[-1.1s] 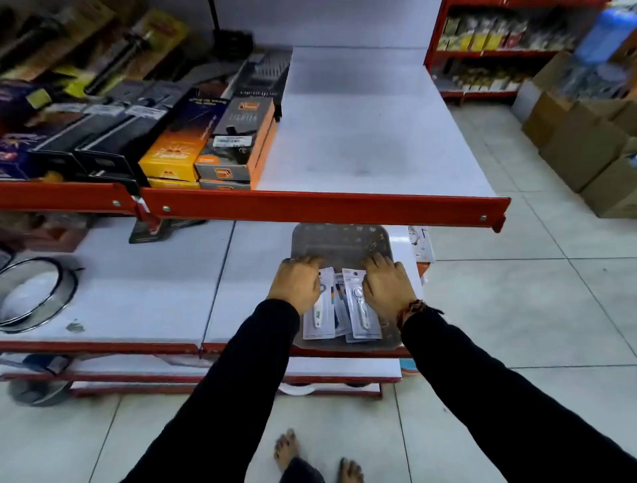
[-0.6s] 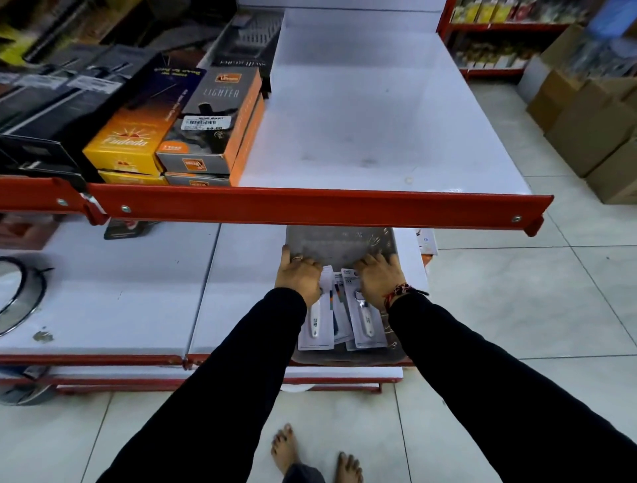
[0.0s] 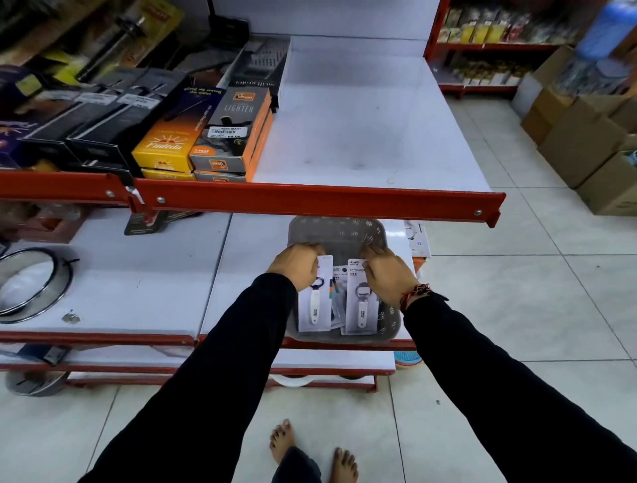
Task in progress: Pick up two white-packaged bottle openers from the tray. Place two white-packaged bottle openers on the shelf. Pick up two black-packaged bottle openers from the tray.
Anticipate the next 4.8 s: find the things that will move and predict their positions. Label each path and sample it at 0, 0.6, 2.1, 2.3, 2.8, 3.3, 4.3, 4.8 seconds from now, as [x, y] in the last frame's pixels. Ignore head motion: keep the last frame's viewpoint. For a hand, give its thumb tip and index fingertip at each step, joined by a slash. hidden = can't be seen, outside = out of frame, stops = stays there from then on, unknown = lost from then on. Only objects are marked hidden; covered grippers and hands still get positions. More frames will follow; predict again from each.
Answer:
white-handled bottle opener pack: [316, 294] [308, 286] [302, 164] [302, 165] [298, 156] stops
white-handled bottle opener pack: [362, 297] [383, 292] [347, 158] [353, 161] stops
black-handled bottle opener pack: [334, 303] [334, 303] [334, 303] [334, 303] [334, 303] [334, 303] [327, 295] [323, 293]
black-handled bottle opener pack: hidden [351, 301] [351, 301] [351, 301] [351, 301] [351, 301] [357, 296] [380, 297]
left hand: [308, 259]/[317, 255] [295, 236]/[307, 220] [301, 130]/[302, 118] [300, 133]/[305, 118] [339, 177]/[320, 192] [318, 260]/[320, 261] [315, 261]/[320, 258] [309, 259]/[318, 249]
right hand: [372, 267]/[363, 256] [408, 238]/[387, 217] [356, 117]/[343, 102] [351, 118]/[345, 109] [372, 175]/[371, 184] [360, 267]/[361, 272] [362, 261]/[351, 258] [390, 262]/[375, 249]

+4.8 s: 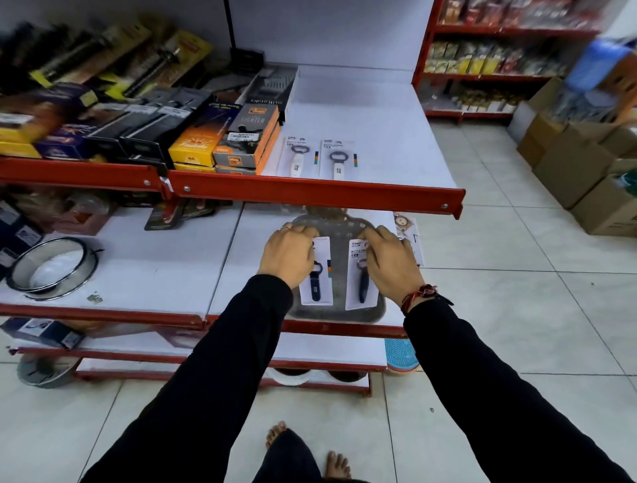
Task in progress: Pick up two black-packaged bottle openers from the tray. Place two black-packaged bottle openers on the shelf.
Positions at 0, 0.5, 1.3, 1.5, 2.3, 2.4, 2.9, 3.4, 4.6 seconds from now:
black-handled bottle opener pack: [316, 273] [353, 194] [386, 145] [382, 158] [379, 166] stops
black-handled bottle opener pack: [363, 275] [431, 184] [430, 145] [426, 159] [421, 169] [421, 169] [421, 169] [421, 169] hidden
left hand: [305, 243]/[313, 236] [340, 130]/[351, 123] [379, 102]/[388, 100] [376, 119]/[384, 120] [341, 127]/[345, 122] [312, 135]/[317, 132] [301, 173]/[302, 139] [343, 152]/[336, 123] [386, 177]/[375, 151]
right hand: [373, 246]/[361, 236] [459, 123]/[443, 122] [436, 100]/[424, 103] [425, 123]/[413, 125] [396, 126]/[387, 119] [367, 138]/[362, 125] [335, 176]/[334, 147] [372, 145]/[365, 126] [411, 169]/[407, 149]

